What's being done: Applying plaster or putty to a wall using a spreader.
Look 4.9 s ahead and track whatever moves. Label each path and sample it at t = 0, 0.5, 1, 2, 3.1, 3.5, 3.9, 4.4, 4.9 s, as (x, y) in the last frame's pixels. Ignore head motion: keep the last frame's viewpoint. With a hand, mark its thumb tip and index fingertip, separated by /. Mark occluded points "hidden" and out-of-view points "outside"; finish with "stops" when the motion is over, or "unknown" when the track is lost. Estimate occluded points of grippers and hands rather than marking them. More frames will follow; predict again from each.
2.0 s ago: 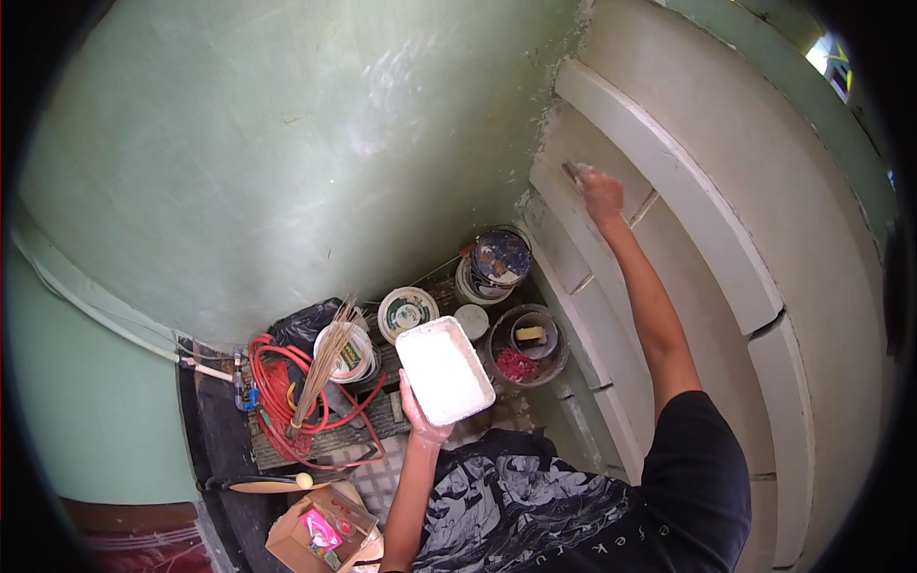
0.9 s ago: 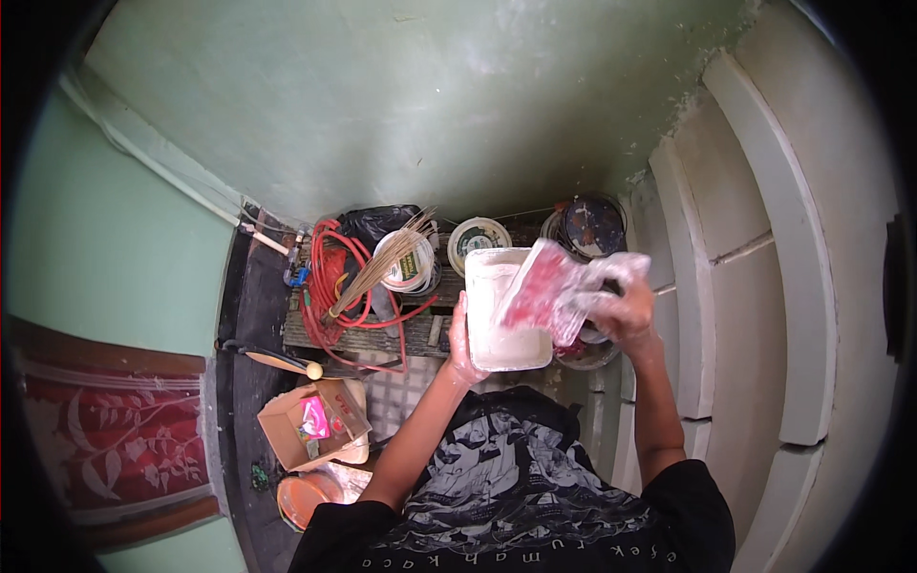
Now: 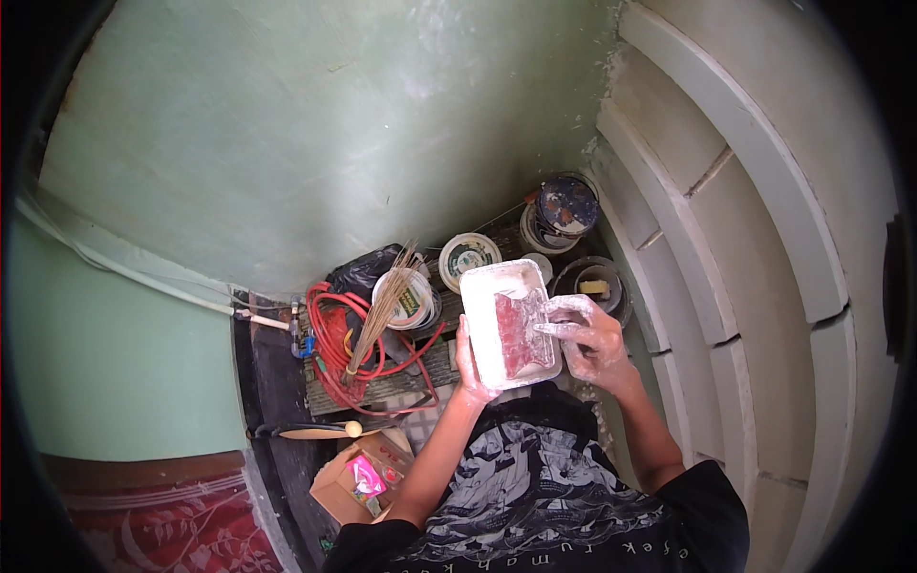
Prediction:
white rectangular putty tub: (507, 324) (518, 329) (522, 330) (538, 320) (499, 338) (503, 331) (512, 315) (477, 333) (470, 342)
red plastic putty spreader: (521, 332) (532, 340) (521, 338) (540, 311) (513, 335) (531, 314) (553, 249) (604, 104) (624, 97)
left hand: (455, 318)/(506, 300) (471, 316)/(526, 305) (479, 320)/(526, 305) (496, 320)/(534, 299) (454, 326)/(499, 310) (459, 313)/(503, 300) (462, 305)/(503, 288) (432, 339)/(457, 310) (425, 353)/(445, 323)
right hand: (560, 348)/(544, 328) (549, 362)/(561, 324) (537, 351)/(544, 317) (559, 317)/(553, 288) (554, 371)/(533, 339) (583, 351)/(566, 339) (610, 292)/(595, 275) (618, 142)/(611, 131) (619, 108)/(616, 96)

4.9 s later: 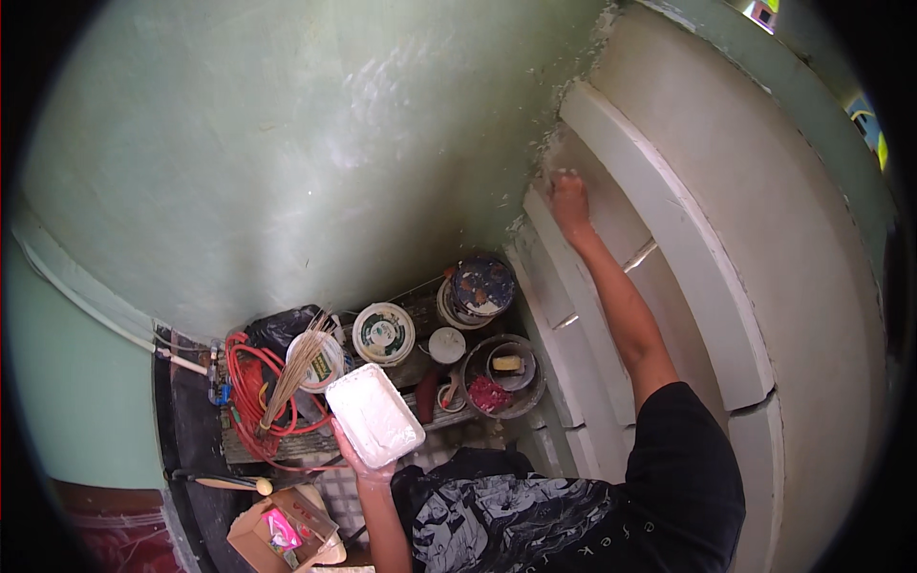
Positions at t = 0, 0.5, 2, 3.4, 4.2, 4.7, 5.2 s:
white rectangular putty tub: (374, 415) (371, 414) (380, 413) (386, 420) (395, 413) (384, 412) (382, 408)
red plastic putty spreader: (556, 178) (561, 146) (566, 140) (557, 153) (574, 128) (574, 159) (578, 176)
left hand: (329, 423)/(350, 395) (327, 422)/(350, 393) (335, 413)/(365, 389) (342, 418)/(375, 393) (350, 410)/(383, 389) (340, 405)/(378, 386) (339, 404)/(371, 386)
right hand: (550, 188)/(548, 175) (558, 154)/(563, 153) (568, 146)/(576, 148) (562, 162)/(568, 162) (576, 137)/(577, 136) (577, 161)/(583, 160) (583, 167)/(591, 168)

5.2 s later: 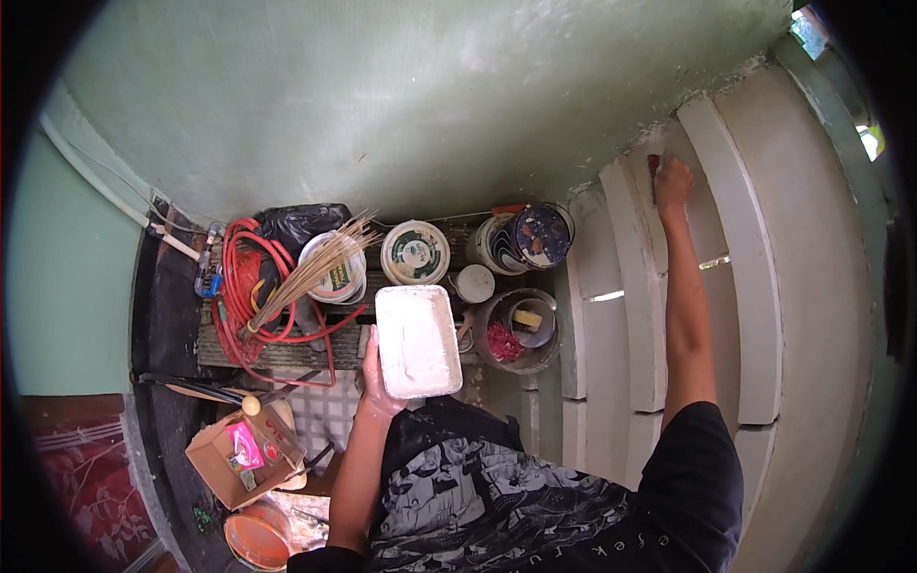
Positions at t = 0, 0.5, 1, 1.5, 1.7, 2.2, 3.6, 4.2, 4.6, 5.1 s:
white rectangular putty tub: (418, 341) (422, 337) (411, 349) (413, 370) (414, 377) (407, 379) (400, 367) (405, 372) (402, 372) (408, 366)
red plastic putty spreader: (655, 169) (667, 142) (649, 144) (633, 158) (640, 143) (640, 173) (653, 156) (656, 156) (634, 162) (666, 178)
right hand: (663, 164)/(668, 168) (662, 152)/(663, 152) (648, 156)/(649, 148) (636, 159)/(634, 161) (637, 152)/(638, 150) (646, 173)/(643, 173) (652, 161)/(656, 170) (641, 170)/(648, 172) (633, 181)/(640, 180) (657, 194)/(660, 187)

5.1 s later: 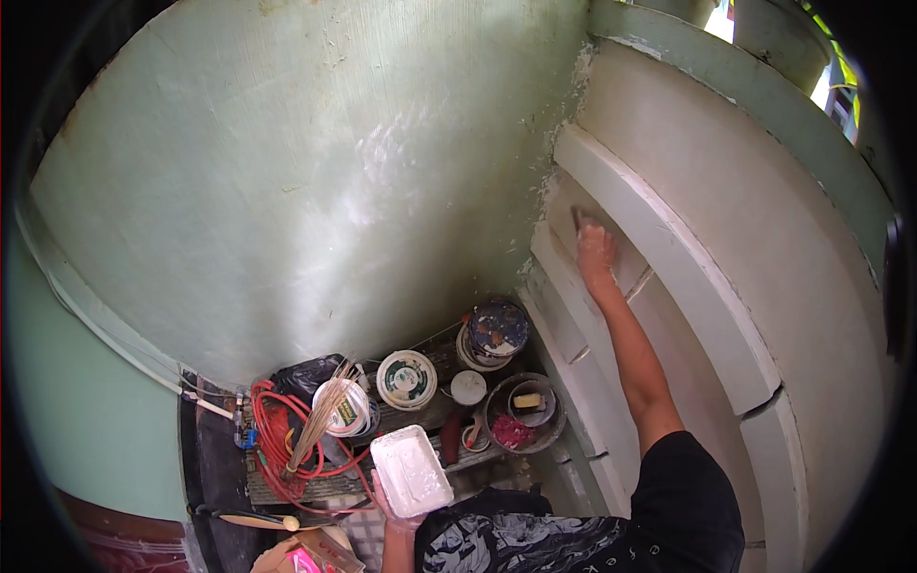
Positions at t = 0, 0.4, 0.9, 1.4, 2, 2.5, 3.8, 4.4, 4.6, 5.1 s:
white rectangular putty tub: (411, 471) (407, 469) (406, 468) (401, 474) (401, 468) (384, 473) (454, 451) (450, 471) stops
red plastic putty spreader: (580, 218) (581, 213) (559, 204) (560, 198) (569, 224) (570, 222) (466, 474) (474, 479) (476, 481) (465, 480)
left hand: (366, 474)/(400, 450) (362, 472)/(395, 448) (363, 472)/(397, 449) (360, 479)/(391, 456) (356, 471)/(391, 449) (342, 470)/(382, 450) (414, 429)/(462, 431) (413, 445)/(462, 448) stops
right hand: (579, 237)/(579, 229) (579, 227)/(579, 218) (562, 217)/(561, 212) (563, 211)/(563, 204) (568, 215)/(570, 211) (572, 231)/(572, 219) (508, 486)/(512, 474) (509, 506)/(491, 488) (508, 508)/(496, 493) (485, 479)/(502, 457)

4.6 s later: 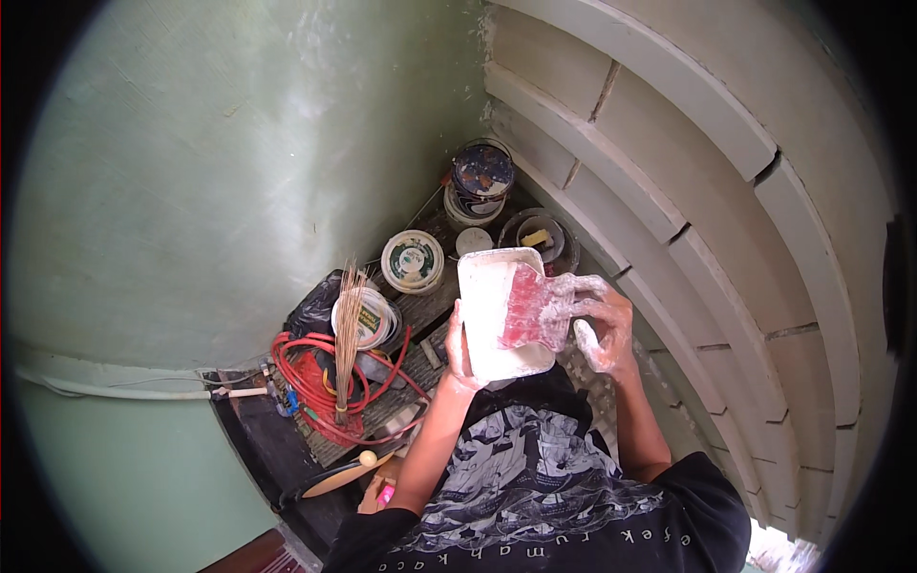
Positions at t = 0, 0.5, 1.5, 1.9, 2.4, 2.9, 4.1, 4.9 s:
white rectangular putty tub: (503, 315) (506, 311) (521, 301) (513, 297) (495, 287) (505, 279) (452, 321) (450, 328)
red plastic putty spreader: (534, 308) (525, 308) (517, 291) (512, 286) (520, 235) (508, 257) (541, 53) (536, 64)
left hand: (453, 301)/(499, 285) (459, 301)/(506, 283) (479, 293)/(513, 276) (467, 292)/(503, 274) (447, 283)/(480, 259) (454, 279)/(488, 258) (407, 335)/(426, 302) unknown
right hand: (576, 327)/(560, 312) (544, 300)/(552, 268) (527, 283)/(523, 251) (529, 273)/(525, 247) (550, 230)/(549, 204) (553, 269)/(526, 239) (563, 64)/(557, 48) (538, 61)/(537, 54)

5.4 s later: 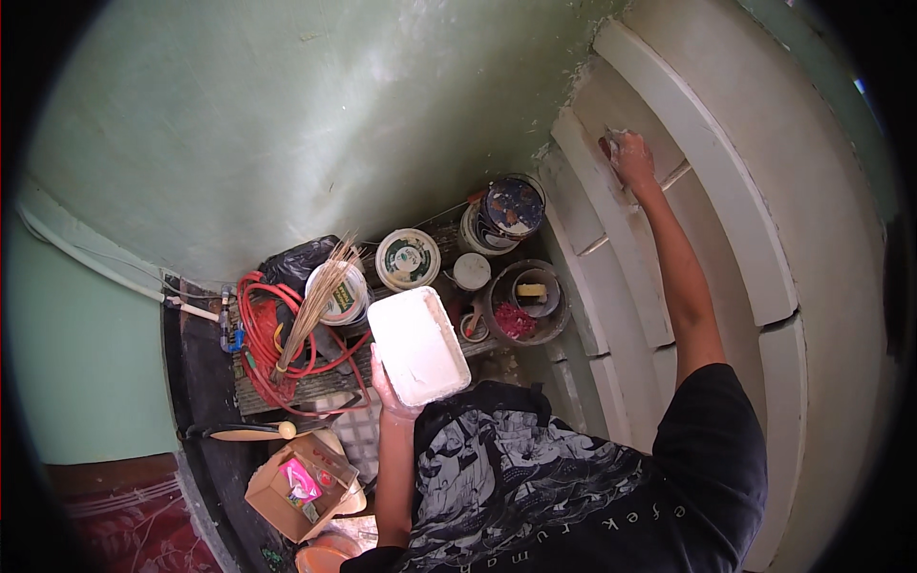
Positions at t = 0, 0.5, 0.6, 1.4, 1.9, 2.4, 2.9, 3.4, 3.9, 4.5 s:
red plastic putty spreader: (609, 145) (613, 141) (626, 124) (636, 137) (629, 154) (601, 122) (601, 104) (632, 156) (634, 127) (581, 112)
right hand: (609, 142)/(614, 139) (620, 137)/(622, 131) (625, 135)/(628, 127) (638, 155)/(641, 142) (634, 158)/(636, 145) (599, 124)/(599, 118) (604, 116)/(602, 110) (640, 162)/(641, 149) (631, 137)/(637, 129) (577, 119)/(586, 109)

